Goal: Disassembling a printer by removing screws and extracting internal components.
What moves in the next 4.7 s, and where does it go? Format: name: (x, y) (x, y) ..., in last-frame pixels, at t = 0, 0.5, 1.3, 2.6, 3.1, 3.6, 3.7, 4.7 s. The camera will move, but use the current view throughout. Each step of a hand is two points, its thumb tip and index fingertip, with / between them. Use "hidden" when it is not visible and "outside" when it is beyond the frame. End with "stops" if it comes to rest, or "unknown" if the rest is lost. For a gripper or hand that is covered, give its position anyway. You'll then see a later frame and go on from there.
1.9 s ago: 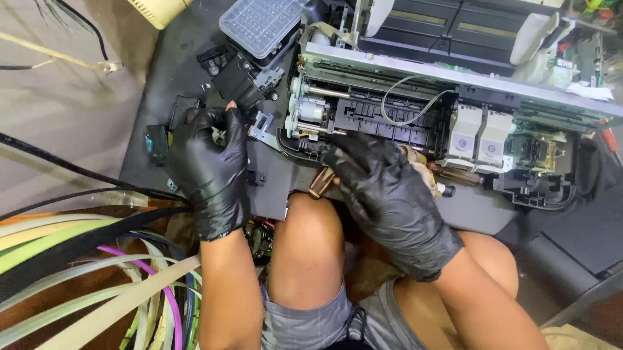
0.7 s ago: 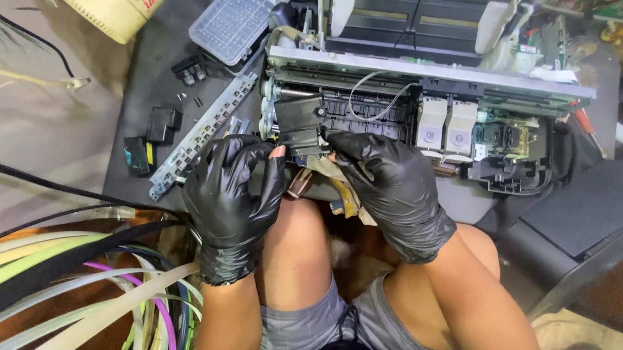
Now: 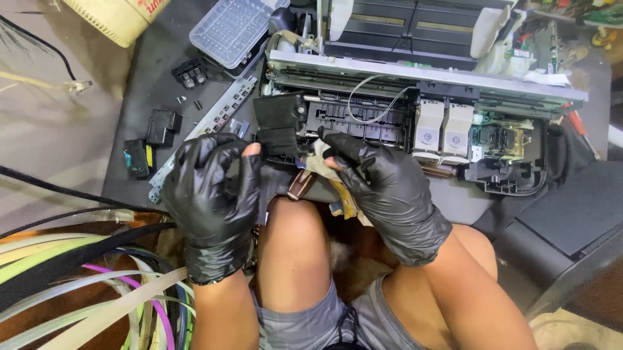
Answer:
black plastic cover: (279, 123) (261, 130) (276, 117) (283, 111) (286, 115) (285, 118) (286, 121) (279, 115)
left hand: (249, 145)/(246, 150) (233, 145)/(229, 147) (252, 133)/(240, 130) (260, 137)/(251, 134) (266, 142)/(258, 139) (267, 142)/(253, 141) (264, 141)/(253, 141) (263, 131)/(255, 138)
right hand: (332, 170)/(330, 140) (351, 160)/(341, 134) (351, 156)/(341, 133) (314, 148)/(303, 127) (319, 148)/(303, 128) (316, 147)/(326, 139) (310, 155)/(316, 149) (335, 154)/(329, 139)

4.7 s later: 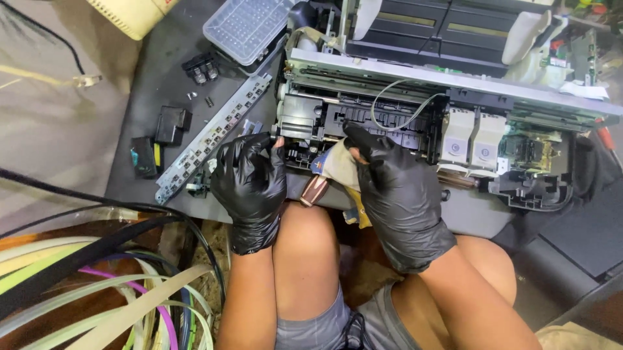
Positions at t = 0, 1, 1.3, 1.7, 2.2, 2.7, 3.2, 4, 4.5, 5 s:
black plastic cover: (299, 117) (302, 122) (298, 120) (297, 119) (298, 120) (293, 122) (284, 115) (269, 111) (263, 106) (278, 108)
stained beige rag: (343, 173) (343, 173) (343, 173) (343, 173) (343, 173) (343, 173) (343, 173) (343, 173) (337, 169) (350, 153)
left hand: (281, 133)/(272, 140) (283, 140)/(269, 151) (282, 140)/(270, 145) (279, 137)/(271, 141) (278, 142)/(272, 146) (271, 140)/(266, 141) (265, 135)/(259, 134) (250, 132)/(247, 128) (242, 142)/(242, 134) (254, 141)/(253, 134)
right hand: (357, 160)/(352, 145) (358, 169)/(344, 140) (340, 169)/(331, 145) (329, 169)/(339, 151) (333, 164)/(347, 148) (333, 165)/(323, 140) (325, 163)/(337, 144) (327, 164)/(333, 129) (352, 183)/(346, 160) (351, 178)/(362, 157)

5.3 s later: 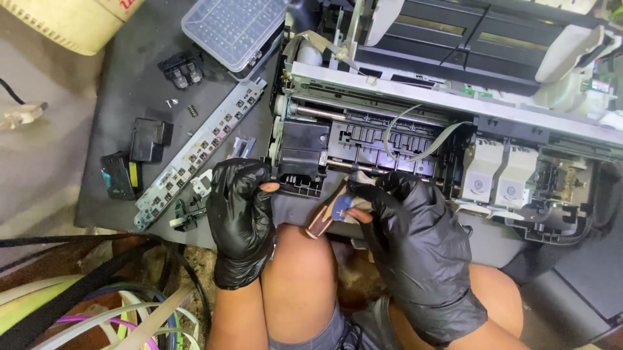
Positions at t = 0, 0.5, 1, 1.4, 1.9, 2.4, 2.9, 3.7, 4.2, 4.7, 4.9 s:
black plastic cover: (303, 148) (302, 144) (302, 145) (303, 140) (299, 142) (300, 137) (299, 136) (300, 140) (298, 135) (309, 144) (309, 145)
stained beige rag: (350, 199) (346, 201) (425, 223) (425, 223) (425, 223) (425, 223) (425, 223) (425, 223) (425, 223) (451, 238) (379, 252)
left hand: (276, 183)/(269, 170) (272, 178)/(270, 165) (288, 171)/(272, 169) (288, 168)/(274, 170) (282, 169)/(265, 167) (289, 176)/(295, 154) (284, 167)/(287, 139) (297, 183)/(302, 155) (261, 169)/(250, 154) (305, 194)/(310, 173) (310, 203)/(316, 185)
right hand: (359, 215)/(373, 196) (360, 206)/(357, 177) (339, 187)/(327, 159) (327, 192)/(324, 174) (320, 199)/(325, 174) (309, 209)/(326, 179) (311, 216)/(324, 195) (320, 216)/(319, 187) (338, 229)/(330, 193) (372, 242)/(350, 209) (378, 248)/(370, 226)

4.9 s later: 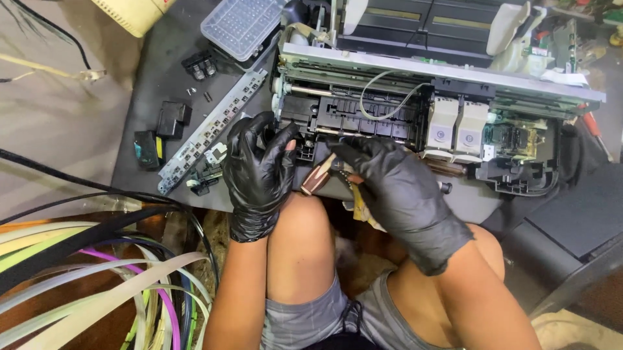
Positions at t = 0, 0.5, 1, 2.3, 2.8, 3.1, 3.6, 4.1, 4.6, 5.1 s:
cream and black screwdriver: (444, 187) hidden hidden (464, 203) (435, 173) (455, 166) (463, 145) (356, 95) (344, 111) (342, 117)
stained beige rag: (362, 199) (366, 181) (385, 176) (368, 189) stops
left hand: (295, 139)/(299, 123) (318, 172)/(315, 159) (421, 229)/(426, 182) (386, 183)/(393, 161) (357, 163)/(371, 148) (396, 146)/(396, 144) (349, 134)/(351, 127) (283, 155)/(290, 129) (281, 147)/(288, 108) (292, 150)/(294, 118)
right hand: (359, 189)/(350, 170) (396, 170)/(364, 164) (472, 218)/(436, 179) (530, 256)/(536, 225) (479, 193)/(502, 178) (462, 167)/(465, 160) (471, 146)/(477, 145) (335, 95)/(338, 107) (331, 132)/(319, 117) (327, 141)/(320, 124)

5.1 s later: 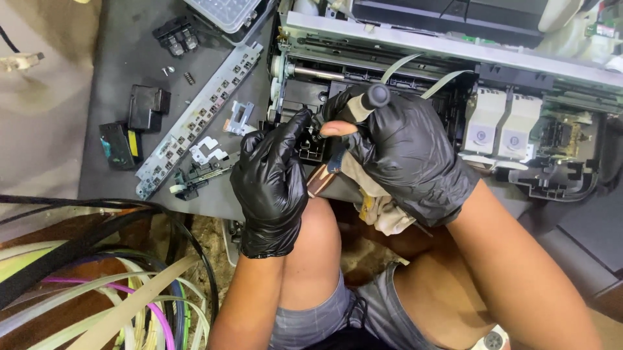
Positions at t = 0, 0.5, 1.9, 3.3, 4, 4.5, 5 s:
cream and black screwdriver: (358, 108) (339, 108) (335, 118) (329, 138) (326, 125) (328, 118) (359, 105)
left hand: (300, 151)/(303, 113) (304, 143)/(301, 115) (297, 148)/(306, 123) (309, 155)/(326, 140) (310, 146)/(313, 125) (312, 147)/(328, 131) (288, 129)/(263, 103)
right hand: (343, 143)/(337, 123) (336, 135)/(350, 96) (347, 142)/(338, 102) (319, 161)/(307, 112) (312, 150)/(323, 104) (336, 146)/(352, 85) (330, 127)/(348, 110)

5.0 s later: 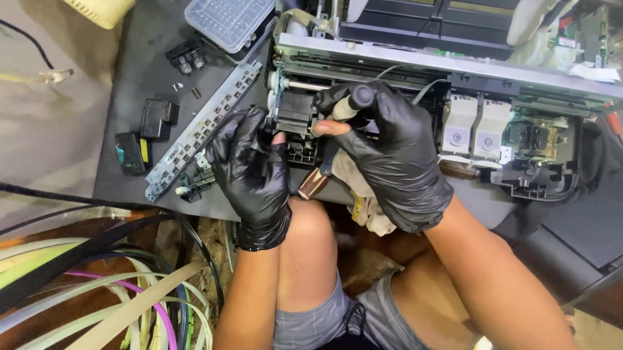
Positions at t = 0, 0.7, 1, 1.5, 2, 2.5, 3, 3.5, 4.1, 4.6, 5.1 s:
black plastic cover: (296, 112) (295, 111) (293, 111) (293, 111) (296, 109) (292, 108) (280, 105) (294, 106) (296, 105) stops
cream and black screwdriver: (345, 109) (343, 115) (346, 112) (352, 112) (354, 112) (357, 111) (371, 106) (370, 108) (375, 112) (384, 108) (377, 112)
left hand: (284, 135)/(261, 111) (270, 138)/(269, 121) (268, 137)/(261, 123) (274, 134)/(265, 134) (278, 130)/(262, 134) (268, 133)/(260, 130) (258, 131)/(250, 132) (271, 132)/(265, 128) (273, 136)/(269, 132) (278, 131)/(270, 127) (273, 145)/(274, 129)
right hand: (320, 130)/(335, 114) (319, 134)/(336, 120) (324, 131)/(336, 117) (333, 131)/(341, 115) (338, 133)/(349, 124) (333, 128)/(348, 119) (344, 115)/(368, 110) (347, 117)/(371, 109) (348, 119)/(376, 113) (361, 109)/(388, 101) (351, 116)/(381, 110)

